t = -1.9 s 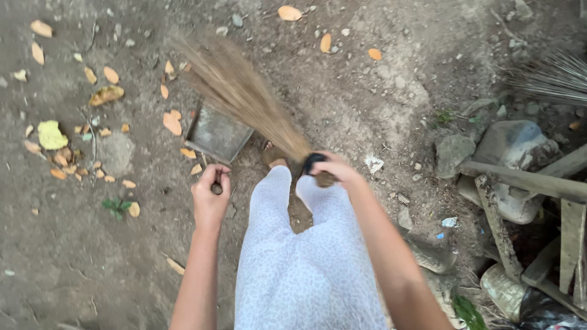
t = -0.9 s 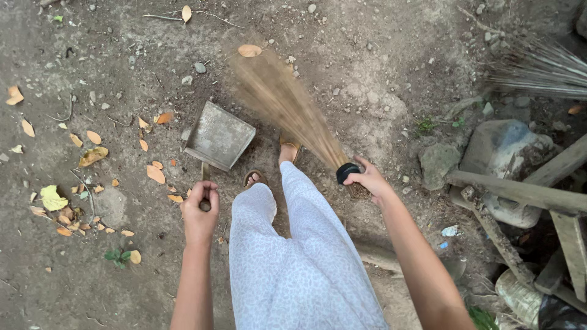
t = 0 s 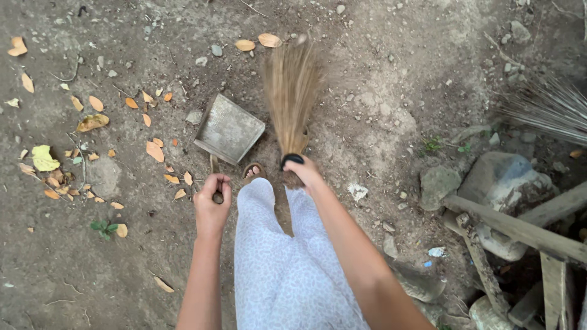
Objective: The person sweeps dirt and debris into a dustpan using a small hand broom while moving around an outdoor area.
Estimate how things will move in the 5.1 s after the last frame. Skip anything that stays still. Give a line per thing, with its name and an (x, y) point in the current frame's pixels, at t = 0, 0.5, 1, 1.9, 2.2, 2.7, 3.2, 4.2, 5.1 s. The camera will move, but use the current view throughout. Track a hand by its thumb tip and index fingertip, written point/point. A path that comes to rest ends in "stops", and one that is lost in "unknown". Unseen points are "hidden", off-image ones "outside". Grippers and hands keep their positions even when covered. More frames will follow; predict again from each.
stick hand broom with black band: (292, 110) (293, 102) (220, 41) outside outside outside outside outside outside
metal dustpan with long wooden handle: (228, 134) (196, 110) (158, 64) (120, 17) outside outside outside outside outside
left hand: (226, 184)/(225, 179) (186, 164)/(186, 160) (165, 115)/(163, 110) (136, 50)/(135, 44) (129, 19)/(126, 14) outside outside outside outside
right hand: (286, 169)/(287, 160) (320, 156)/(311, 159) (226, 70)/(217, 76) (225, 27)/(222, 42) outside outside outside outside outside

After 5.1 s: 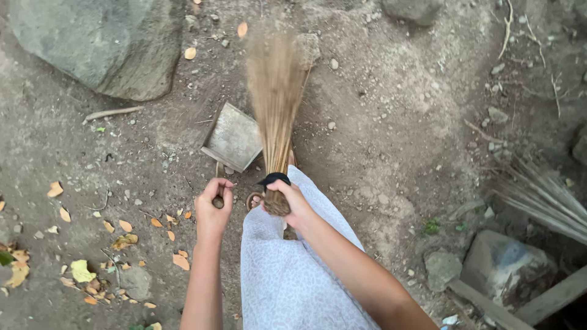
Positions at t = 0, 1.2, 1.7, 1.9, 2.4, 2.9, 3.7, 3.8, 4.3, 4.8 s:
stick hand broom with black band: (276, 119) (196, 235) (213, 297) (163, 294) (168, 310) outside outside outside outside outside
metal dustpan with long wooden handle: (233, 140) (210, 269) (261, 308) (261, 310) (238, 310) (220, 317) (244, 318) (249, 320) stops
left hand: (228, 189)/(229, 184) outside outside outside outside outside outside outside outside outside
right hand: (270, 184)/(267, 183) (223, 244)/(235, 237) (221, 287)/(233, 264) (156, 285)/(167, 272) (171, 298)/(185, 281) outside outside outside outside outside

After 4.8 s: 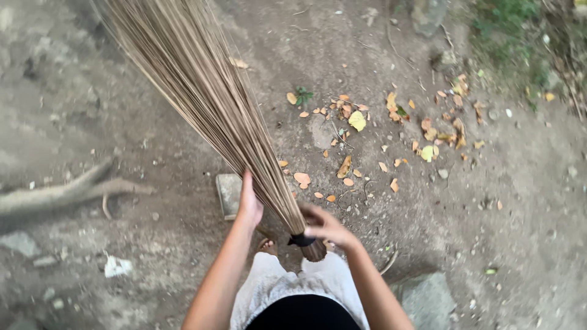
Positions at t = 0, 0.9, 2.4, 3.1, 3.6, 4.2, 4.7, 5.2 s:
stick hand broom with black band: (225, 119) (321, 130) (354, 196) (261, 148) (268, 141) (287, 146) (293, 169) (327, 181)
metal dustpan with long wooden handle: (229, 196) (229, 196) (229, 196) (244, 190) (246, 186) (244, 188) (237, 206) (246, 211)
left hand: (247, 168)/(268, 166) (311, 205)/(302, 197) (258, 234)/(266, 215) (249, 201)/(244, 199) (257, 200)/(251, 194) (247, 205)/(245, 200) (217, 229)/(216, 228) (228, 228)/(227, 225)
right hand: (306, 233)/(298, 201) (338, 161)/(345, 168) (358, 202)/(347, 203) (283, 168)/(275, 173) (280, 159)/(276, 163) (287, 170)/(284, 174) (320, 189)/(314, 196) (339, 218)/(330, 219)

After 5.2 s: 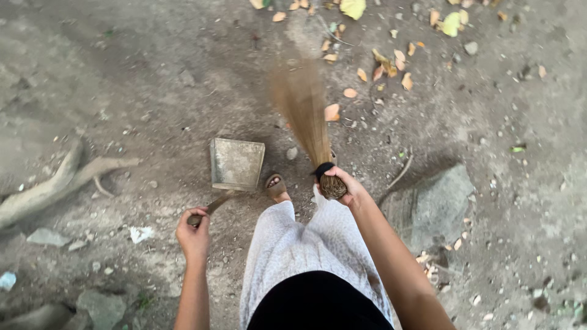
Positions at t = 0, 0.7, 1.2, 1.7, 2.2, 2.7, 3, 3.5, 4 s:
stick hand broom with black band: (310, 128) (368, 144) (468, 101) (451, 114) (421, 105) (408, 75) (438, 72) (320, 9) (428, 43)
metal dustpan with long wooden handle: (236, 168) (301, 122) (348, 111) (369, 97) (360, 81) (346, 56) (333, 40) (305, 46) (313, 28)
left hand: (206, 216)/(203, 214) (272, 169)/(269, 166) (319, 152)/(319, 147) (331, 132)/(332, 128) (326, 114)/(325, 109) (309, 85)/(308, 79) (297, 83)/(294, 76) (283, 86)/(282, 78) (281, 83)/(279, 77)
right hand: (329, 172)/(321, 171) (400, 182)/(387, 184) (438, 140)/(434, 145) (448, 140)/(435, 143) (431, 123)/(426, 125) (421, 108)/(409, 113) (414, 89)/(406, 96) (350, 43)/(332, 56) (422, 63)/(416, 71)

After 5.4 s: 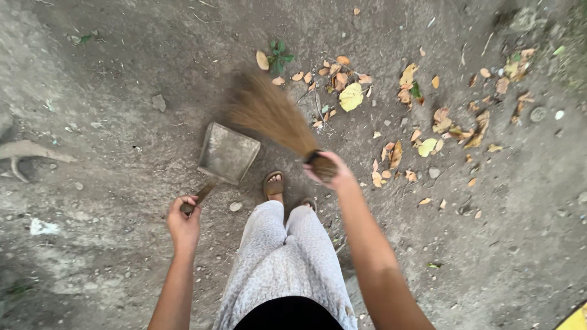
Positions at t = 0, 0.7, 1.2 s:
stick hand broom with black band: (284, 128) (321, 115) (341, 104)
metal dustpan with long wooden handle: (227, 157) (248, 136) (252, 129)
left hand: (198, 207)/(193, 204) (231, 177)/(226, 173) (247, 165)/(244, 164)
right hand: (321, 154)/(312, 157) (333, 137)/(323, 141) (358, 124)/(351, 127)

